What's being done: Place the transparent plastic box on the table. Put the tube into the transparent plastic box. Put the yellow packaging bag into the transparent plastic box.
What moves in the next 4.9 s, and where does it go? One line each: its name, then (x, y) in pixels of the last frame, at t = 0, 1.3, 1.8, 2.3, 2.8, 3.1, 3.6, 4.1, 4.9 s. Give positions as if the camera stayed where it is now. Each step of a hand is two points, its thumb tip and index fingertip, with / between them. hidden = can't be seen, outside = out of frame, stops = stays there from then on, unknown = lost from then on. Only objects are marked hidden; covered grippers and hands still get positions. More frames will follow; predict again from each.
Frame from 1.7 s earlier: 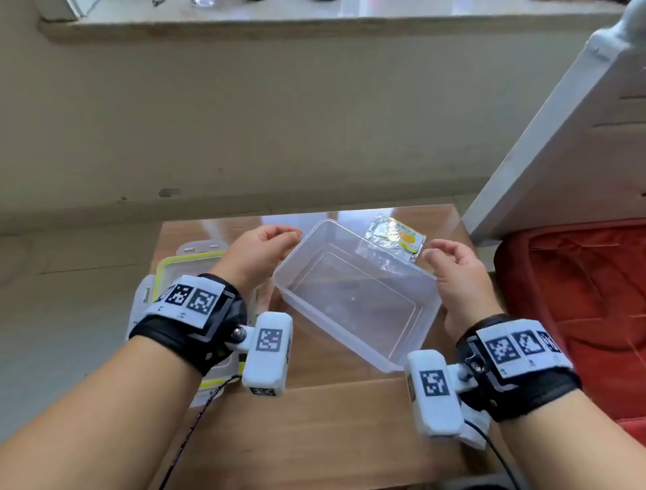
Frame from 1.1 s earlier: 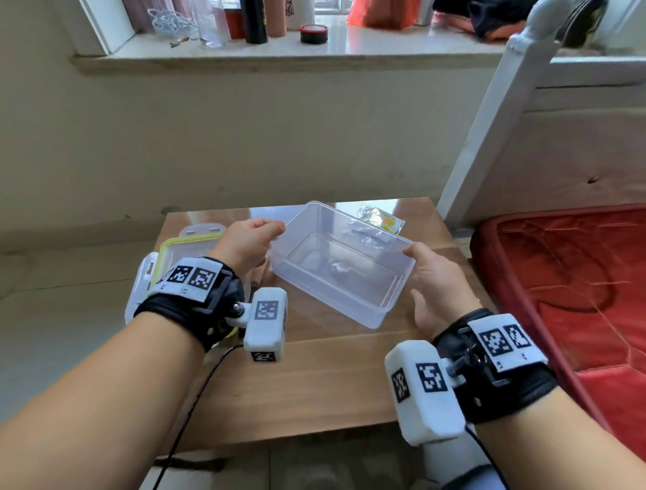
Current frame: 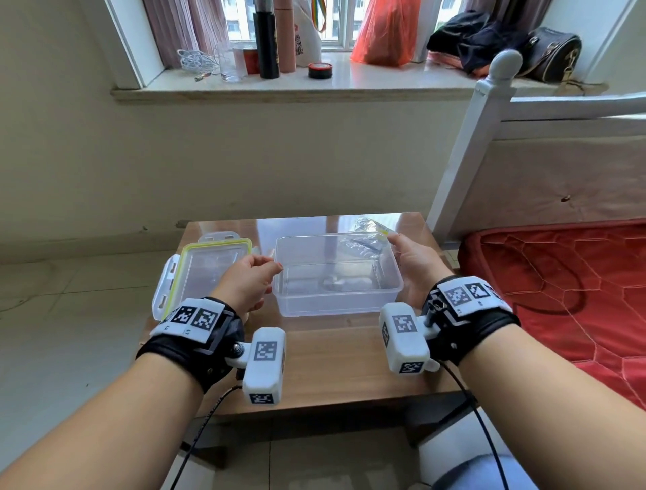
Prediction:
white tube: hidden (434, 320) (407, 233) (339, 269) (337, 286) (343, 289) stops
yellow and clear packaging bag: (364, 235) (364, 235) (364, 235) (364, 235) (364, 235) (364, 235) (364, 235) (364, 235) (380, 245)
left hand: (280, 263)/(278, 264) (289, 245)/(278, 237) (285, 255)/(270, 238) (281, 267)/(277, 233) (275, 275)/(274, 231) (273, 275)/(275, 232) (296, 246)/(287, 226) (302, 237)/(307, 230) (299, 236)/(305, 228)
right hand: (377, 234)/(380, 251) (420, 307)/(446, 285) (402, 239)/(405, 222) (347, 267)/(345, 254) (352, 283)/(348, 275) (356, 284)/(349, 275) (381, 222)/(382, 222) (386, 241)/(380, 228) (380, 251)/(395, 235)

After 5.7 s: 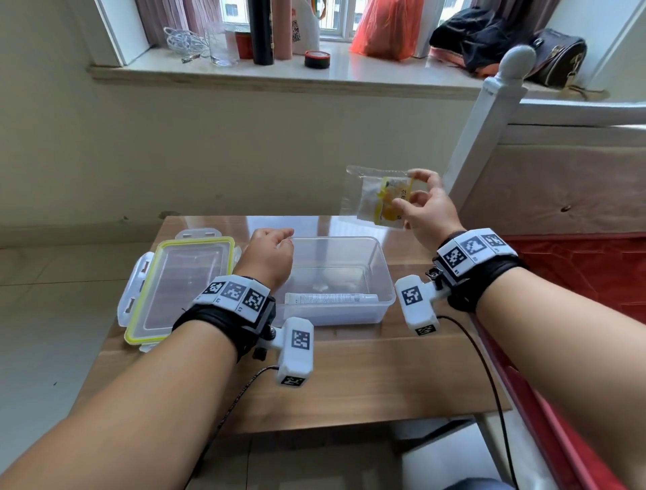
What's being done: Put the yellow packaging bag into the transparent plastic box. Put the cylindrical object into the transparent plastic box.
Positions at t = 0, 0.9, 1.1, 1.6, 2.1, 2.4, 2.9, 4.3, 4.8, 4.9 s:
yellow and clear packaging bag: (382, 198) (337, 267) (337, 272) (327, 279) (324, 283) stops
tan cylindrical roll: hidden hidden hidden hidden (250, 271) hidden hidden (300, 272) (276, 281) (276, 281)
left hand: (285, 238)/(291, 228) (284, 241)/(289, 230) (285, 242)/(289, 229) (282, 236)/(289, 229) (239, 256)/(244, 252) (257, 270)/(250, 270) (264, 256)/(244, 276) (308, 259)/(289, 266) (234, 225)/(236, 228) (209, 223)/(212, 229)
right hand: (394, 199)/(404, 177) (355, 243)/(349, 241) (360, 241)/(349, 239) (326, 273)/(321, 270) (315, 255)/(324, 271) (325, 243)/(328, 250) (333, 243)/(329, 248) (359, 269)/(364, 259) (312, 233)/(314, 218) (280, 231)/(284, 219)

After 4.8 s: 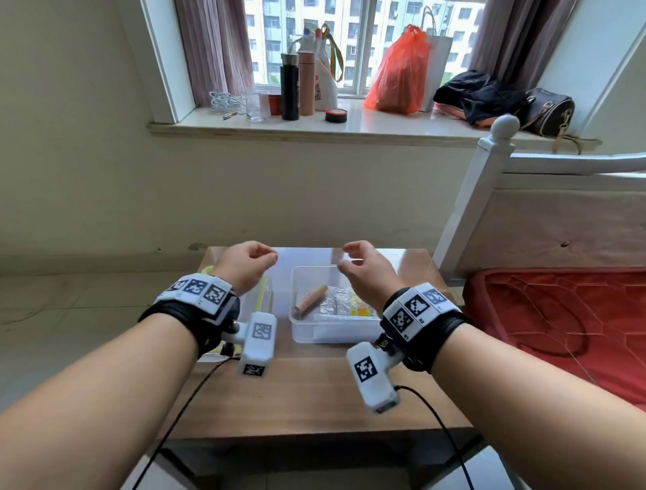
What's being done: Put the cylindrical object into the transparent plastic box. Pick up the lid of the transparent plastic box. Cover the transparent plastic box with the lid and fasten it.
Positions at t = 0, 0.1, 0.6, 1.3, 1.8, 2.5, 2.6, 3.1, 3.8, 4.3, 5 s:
clear lid with yellow rim: (247, 300) (247, 300) (247, 300) (206, 304) (223, 231) (345, 240) (352, 237) (355, 231) (348, 265) (353, 289) (351, 291)
left hand: (276, 254)/(276, 256) (256, 252)/(257, 257) (166, 275)/(169, 287) (184, 305)/(180, 297) (197, 234)/(202, 216) (328, 268)/(336, 234) (341, 285)/(335, 239) (290, 238)/(295, 248) (287, 261)/(284, 259) (294, 279)/(292, 284) (299, 287)/(290, 287)
right hand: (342, 261)/(342, 249) (315, 259)/(317, 249) (240, 258)/(252, 263) (247, 271)/(250, 288) (278, 232)/(279, 246) (338, 228)/(337, 232) (346, 233)/(344, 234) (362, 233)/(358, 223) (402, 241)/(402, 247) (400, 279)/(409, 274) (396, 286)/(406, 279)

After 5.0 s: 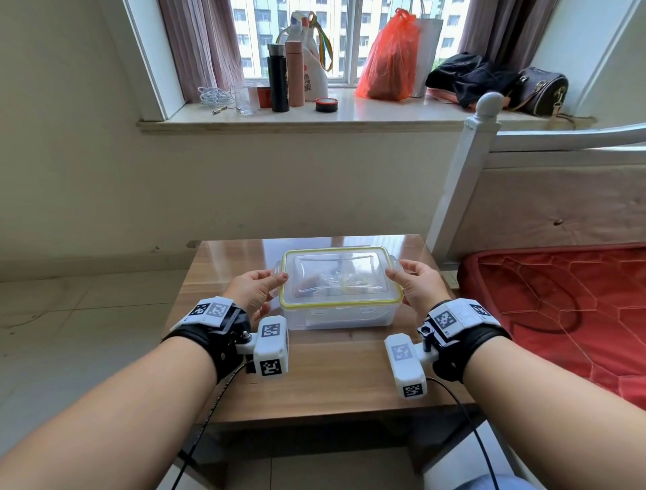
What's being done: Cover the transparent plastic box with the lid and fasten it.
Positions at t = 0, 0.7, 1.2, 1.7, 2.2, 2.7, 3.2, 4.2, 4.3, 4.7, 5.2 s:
transparent plastic box: (340, 295) (340, 295) (340, 295) (340, 295) (340, 295) (340, 295) (340, 295) (340, 295) (340, 295) (333, 295) (269, 265)
clear lid with yellow rim: (339, 277) (338, 277) (338, 277) (338, 277) (338, 277) (340, 278) (338, 278) (339, 278) (338, 277) (333, 276) (275, 248)
left hand: (288, 275)/(280, 276) (285, 270)/(275, 266) (289, 283)/(281, 275) (288, 282)/(286, 276) (292, 271)/(280, 262) (330, 316)/(305, 273) (323, 318)/(303, 276) (327, 319)/(288, 266) (328, 318)/(276, 268) (306, 295)/(291, 281) (247, 266)/(235, 255)
right hand: (385, 270)/(396, 264) (385, 268)/(396, 266) (384, 271)/(386, 272) (386, 273)/(383, 277) (387, 263)/(392, 259) (356, 320)/(377, 269) (356, 319)/(375, 272) (351, 319)/(387, 263) (352, 315)/(393, 265) (361, 287)/(369, 283) (303, 262)/(312, 259)

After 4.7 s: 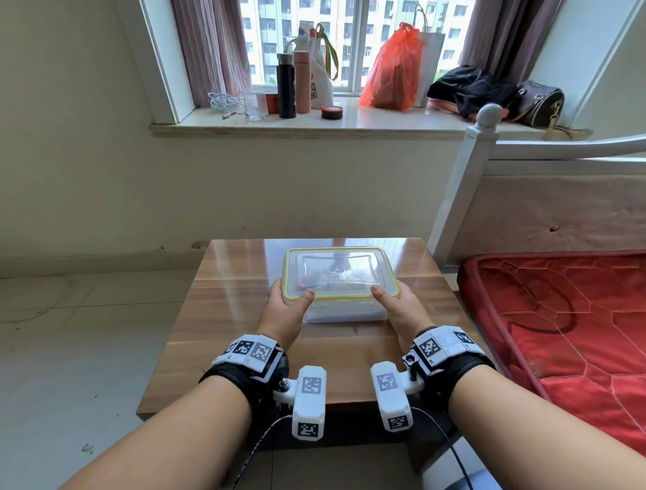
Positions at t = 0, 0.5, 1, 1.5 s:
transparent plastic box: (340, 289) (284, 262) (259, 252) (257, 253)
clear lid with yellow rim: (339, 273) (284, 246) (258, 238) (256, 239)
left hand: (314, 290)/(298, 277) (257, 262)/(246, 252) (231, 251)/(217, 243) (229, 251)/(212, 242)
right hand: (366, 284)/(373, 281) (311, 259)/(318, 257) (283, 248)/(294, 250) (281, 248)/(290, 251)

